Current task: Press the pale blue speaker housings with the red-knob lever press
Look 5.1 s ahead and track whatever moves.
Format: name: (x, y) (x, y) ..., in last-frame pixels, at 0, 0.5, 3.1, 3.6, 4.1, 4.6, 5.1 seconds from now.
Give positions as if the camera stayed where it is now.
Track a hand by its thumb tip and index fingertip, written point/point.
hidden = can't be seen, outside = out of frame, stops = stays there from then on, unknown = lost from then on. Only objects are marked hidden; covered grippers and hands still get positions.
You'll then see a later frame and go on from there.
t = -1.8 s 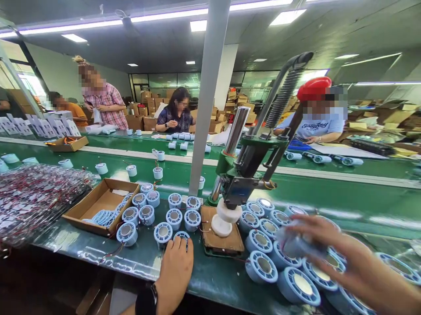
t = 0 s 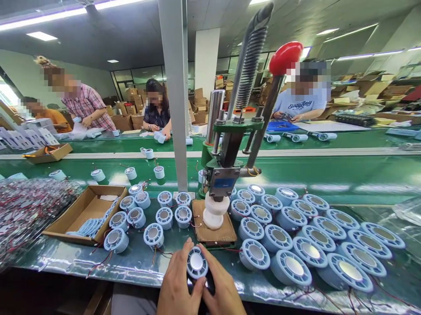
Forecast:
pale blue speaker housing: (197, 265) (196, 262) (173, 226) (172, 231) stops
pale blue speaker housing: hidden hidden hidden hidden (218, 269) (219, 266) (205, 271)
pale blue slotted ring cover: hidden hidden hidden hidden (124, 227) (172, 273) (205, 267)
left hand: (192, 273)/(190, 242) (195, 275)/(193, 245) (169, 235)/(182, 213) (97, 204)/(95, 203) (114, 227)/(122, 223) (175, 274)/(175, 253) (204, 284)/(200, 240)
right hand: (204, 279)/(194, 247) (297, 49)/(295, 24) unknown

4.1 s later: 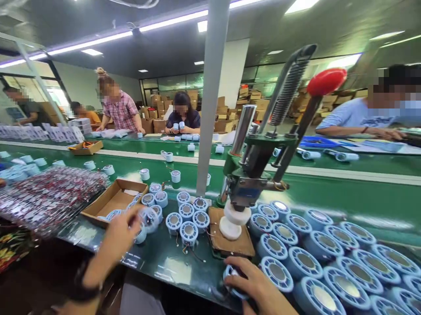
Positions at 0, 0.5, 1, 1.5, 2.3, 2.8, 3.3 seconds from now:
red-knob press lever: (326, 82) (326, 82) (326, 82) (326, 82) (326, 82) (326, 82) (317, 81)
pale blue speaker housing: (234, 278) (235, 277) (220, 279) (219, 278) (219, 276) (218, 276) (204, 218)
pale blue slotted ring cover: (147, 219) (185, 272) (219, 275) (219, 275) (219, 274) (219, 274) (204, 216)
left hand: (140, 217)/(146, 215) (188, 274)/(190, 254) (217, 291)/(216, 246) (213, 291)/(218, 251) (218, 292)/(217, 256) (218, 285)/(215, 255) (213, 231)/(204, 210)
right hand: (253, 303)/(224, 291) (228, 278)/(224, 261) (220, 289)/(227, 259) (220, 290)/(227, 252) (226, 296)/(224, 253) (271, 244)/(256, 205) (320, 49)/(292, 79)

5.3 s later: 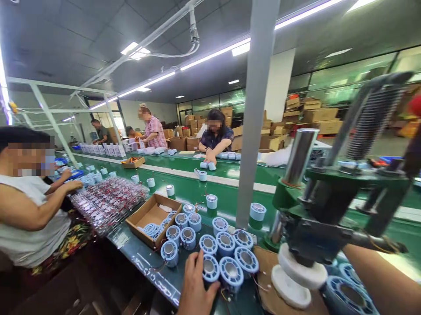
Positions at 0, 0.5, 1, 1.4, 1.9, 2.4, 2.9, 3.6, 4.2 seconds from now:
pale blue speaker housing: (210, 269) (209, 259) stops
pale blue slotted ring cover: hidden hidden (170, 230) (202, 289) (218, 313) outside outside outside outside
left hand: (211, 283)/(204, 249) (159, 220)/(159, 219) (166, 230)/(173, 228) (201, 280)/(206, 270) outside/(209, 279) outside/(269, 301) outside outside outside

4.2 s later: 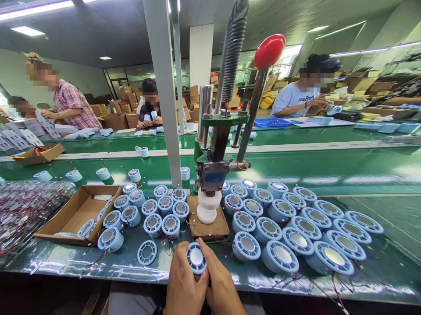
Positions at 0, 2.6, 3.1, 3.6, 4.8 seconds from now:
pale blue speaker housing: (196, 259) (180, 252) (175, 235) stops
pale blue speaker housing: hidden hidden hidden (213, 264) (199, 265)
pale blue slotted ring cover: (195, 256) (181, 250) hidden hidden hidden
pale blue slotted ring cover: (147, 252) (147, 252) (145, 257) (145, 256) (199, 261)
left hand: (200, 266)/(192, 248) (175, 256)/(176, 237) (139, 265)/(146, 252) (146, 264)/(141, 248) (196, 277)/(189, 239)

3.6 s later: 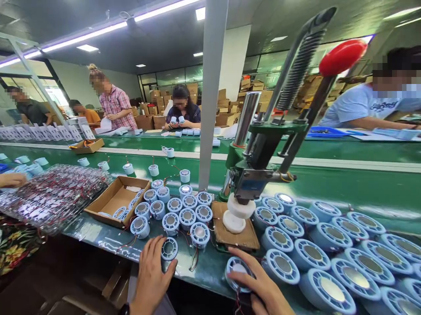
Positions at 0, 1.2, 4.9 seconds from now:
pale blue speaker housing: (239, 274) (224, 271) (181, 232)
pale blue slotted ring cover: (168, 249) (222, 268) hidden
left hand: (169, 255)/(165, 240) (220, 282)/(215, 243) (128, 197)/(134, 197)
right hand: (254, 293)/(227, 269) (226, 282)/(231, 249) (248, 298)/(224, 283)

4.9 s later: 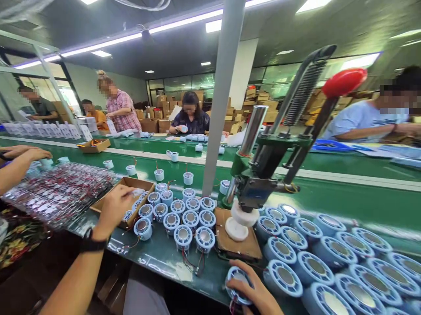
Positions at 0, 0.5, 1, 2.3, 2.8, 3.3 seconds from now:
red-knob press lever: (344, 82) (344, 82) (344, 82) (344, 82) (344, 82) (340, 74)
pale blue speaker housing: (238, 284) (234, 278) (231, 275) (226, 275) (227, 271) (233, 217)
pale blue slotted ring cover: (137, 192) (236, 276) (233, 273) (230, 272) (231, 269) hidden
left hand: (134, 197)/(139, 197) (228, 292)/(241, 287) (233, 292)/(229, 244) (234, 286)/(227, 260) (230, 282)/(224, 251) (243, 227)/(239, 208)
right hand: (250, 306)/(226, 289) (238, 290)/(238, 260) (238, 293)/(234, 258) (237, 292)/(232, 256) (289, 244)/(280, 206) (339, 61)/(311, 84)

